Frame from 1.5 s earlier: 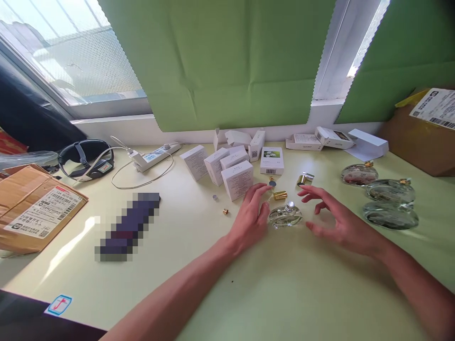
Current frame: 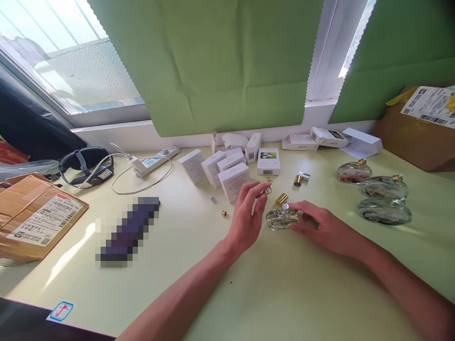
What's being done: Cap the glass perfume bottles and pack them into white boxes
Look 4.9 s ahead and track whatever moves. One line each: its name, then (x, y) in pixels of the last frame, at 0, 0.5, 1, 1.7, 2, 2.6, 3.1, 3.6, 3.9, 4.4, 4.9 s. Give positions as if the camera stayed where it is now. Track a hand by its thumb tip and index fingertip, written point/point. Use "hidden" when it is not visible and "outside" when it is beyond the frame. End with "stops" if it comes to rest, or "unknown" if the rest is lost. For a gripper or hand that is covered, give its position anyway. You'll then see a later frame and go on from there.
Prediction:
silver bottle cap: (266, 191) (282, 204) (280, 211) stops
white printed perfume box: (268, 161) (268, 161) (268, 161) (268, 161) (268, 161) (268, 161) (268, 161) (279, 155) (325, 134) (312, 158) (323, 179)
left hand: (264, 200)/(271, 186) (281, 215)/(286, 202) (282, 221)/(276, 193) (281, 217)/(282, 207) (281, 218)/(282, 207) (278, 219)/(278, 213) (285, 171)/(280, 161) (285, 167)/(278, 147) (290, 140)/(299, 127) (234, 121)/(233, 116) (241, 152)/(239, 148)
right hand: (291, 222)/(282, 209) (288, 226)/(279, 215) (288, 235)/(279, 206) (288, 235)/(276, 207) (288, 234)/(277, 208) (286, 234)/(275, 208) (287, 239)/(287, 196) (311, 202)/(314, 178) (345, 158)/(336, 144) (320, 148)/(318, 141) (316, 170)/(309, 149)

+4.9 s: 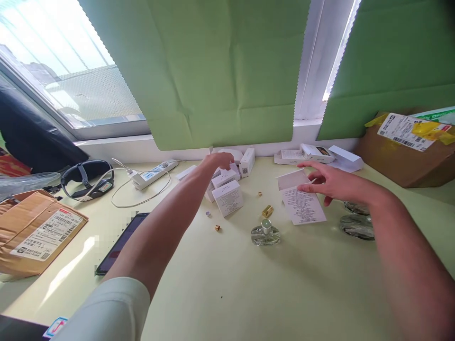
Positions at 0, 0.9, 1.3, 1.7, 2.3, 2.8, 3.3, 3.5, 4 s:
white printed perfume box: (301, 201) (289, 202) (275, 203) stops
plain white cardboard box liner: (229, 154) (240, 117) (292, 148) (288, 169) (286, 173) (285, 172) stops
left hand: (235, 168)/(234, 164) (229, 127)/(230, 122) (263, 163)/(267, 163) (269, 184)/(278, 182) (277, 174)/(278, 163) (274, 174)/(285, 159) (278, 172)/(285, 156) (277, 170)/(282, 155) (279, 169)/(282, 155)
right hand: (299, 189)/(295, 168) (295, 191)/(289, 171) (302, 170)/(298, 165) (298, 157)/(282, 160) (287, 167)/(283, 154) (283, 177)/(286, 145) (283, 174)/(279, 151) (286, 170)/(279, 154) (287, 169)/(278, 154)

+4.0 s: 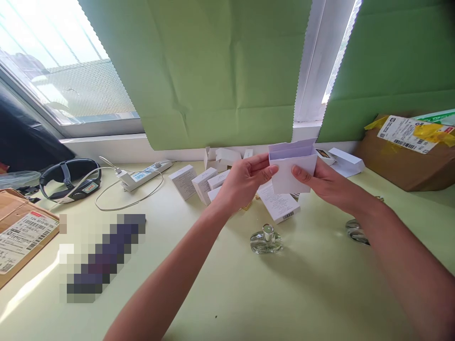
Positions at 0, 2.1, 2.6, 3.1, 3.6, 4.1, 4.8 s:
white printed perfume box: (280, 204) (287, 200) (285, 208) (288, 208) (290, 213) (290, 215) (291, 217)
plain white cardboard box liner: (292, 169) hidden hidden (309, 161) (295, 172) (286, 177) (287, 185)
left hand: (285, 165)/(287, 152) (280, 190)/(285, 190) (279, 188)/(289, 193) (283, 196)/(285, 201) (282, 199)/(288, 202) (281, 202)/(288, 198) (286, 200)/(289, 197)

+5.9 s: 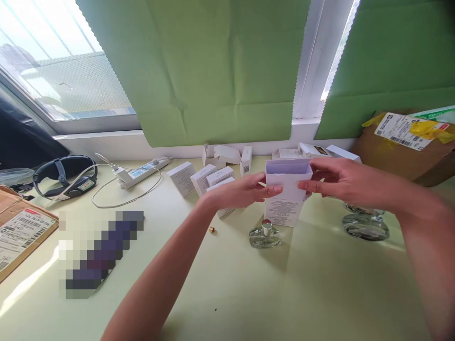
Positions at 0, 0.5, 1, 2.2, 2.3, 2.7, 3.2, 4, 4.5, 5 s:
white printed perfume box: (283, 210) (300, 179) (301, 175) (301, 165) (301, 165) (296, 166) (290, 162) (281, 165) (276, 196) (273, 198)
plain white cardboard box liner: (287, 179) (301, 175) (301, 172) (301, 167) (301, 167) (296, 167) (289, 163) (280, 166) (277, 183) (275, 186)
left hand: (285, 191)/(289, 188) (289, 182)/(290, 170) (289, 183)/(289, 164) (290, 178)/(301, 154) (290, 178)/(301, 154) (282, 176)/(298, 154) (275, 169)/(283, 147) (261, 170)/(274, 155) (267, 184)/(271, 177) (262, 190)/(272, 180)
right hand: (300, 187)/(293, 180) (312, 189)/(299, 169) unknown

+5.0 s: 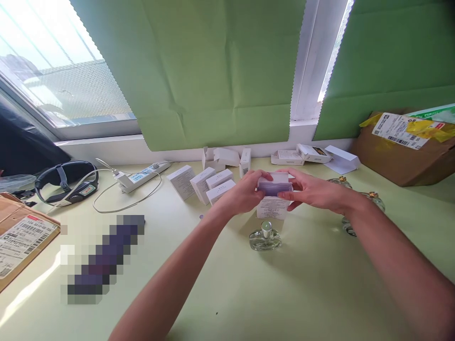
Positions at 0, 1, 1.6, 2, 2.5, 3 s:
white printed perfume box: (273, 200) (273, 192) (282, 187) (283, 185) (282, 182) (281, 180)
plain white cardboard box liner: (274, 188) (273, 176) (283, 189) (284, 187) (283, 184) (282, 181)
left hand: (262, 191)/(271, 182) (265, 168)/(266, 174) (273, 181)/(281, 192) (271, 177)/(278, 185) (271, 173)/(279, 176) (264, 173)/(275, 179)
right hand: (278, 192)/(269, 175) (278, 208)/(265, 192) (284, 197)/(279, 195) (286, 195)/(284, 196) (283, 191)/(290, 191) (280, 190)/(277, 186)

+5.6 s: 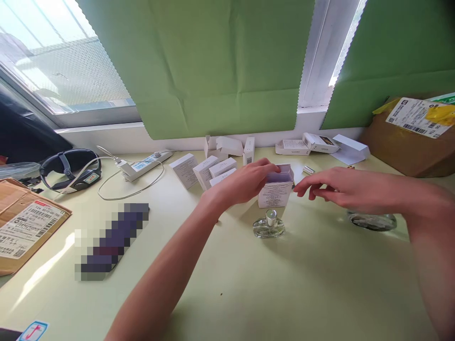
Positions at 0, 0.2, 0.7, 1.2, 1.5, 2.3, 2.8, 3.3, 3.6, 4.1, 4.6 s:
clear oval glass perfume bottle: (269, 227) (269, 227) (267, 229) (285, 172) (279, 175) (277, 179) stops
silver bottle cap: (271, 217) (271, 217) (270, 216) (313, 155) (297, 160) (291, 166) (289, 165) (284, 164) (283, 166) stops
left hand: (263, 178)/(279, 177) (263, 179)/(278, 176) (266, 180)/(280, 176) (269, 187)/(271, 183) (271, 189)/(277, 180) (280, 189)/(276, 180) (277, 190)/(276, 174) (278, 187)/(284, 163) (280, 188)/(280, 169) (280, 188)/(281, 171) (281, 188)/(283, 168)
right hand: (310, 198)/(294, 194) (289, 230)/(275, 213) (275, 230)/(273, 224) (298, 176)/(296, 168) (289, 177)/(289, 172) (287, 180)/(300, 181) (284, 180)/(298, 181) (278, 166)/(271, 165) (277, 169)/(273, 168) (277, 168)/(273, 169) (278, 170)/(277, 171)

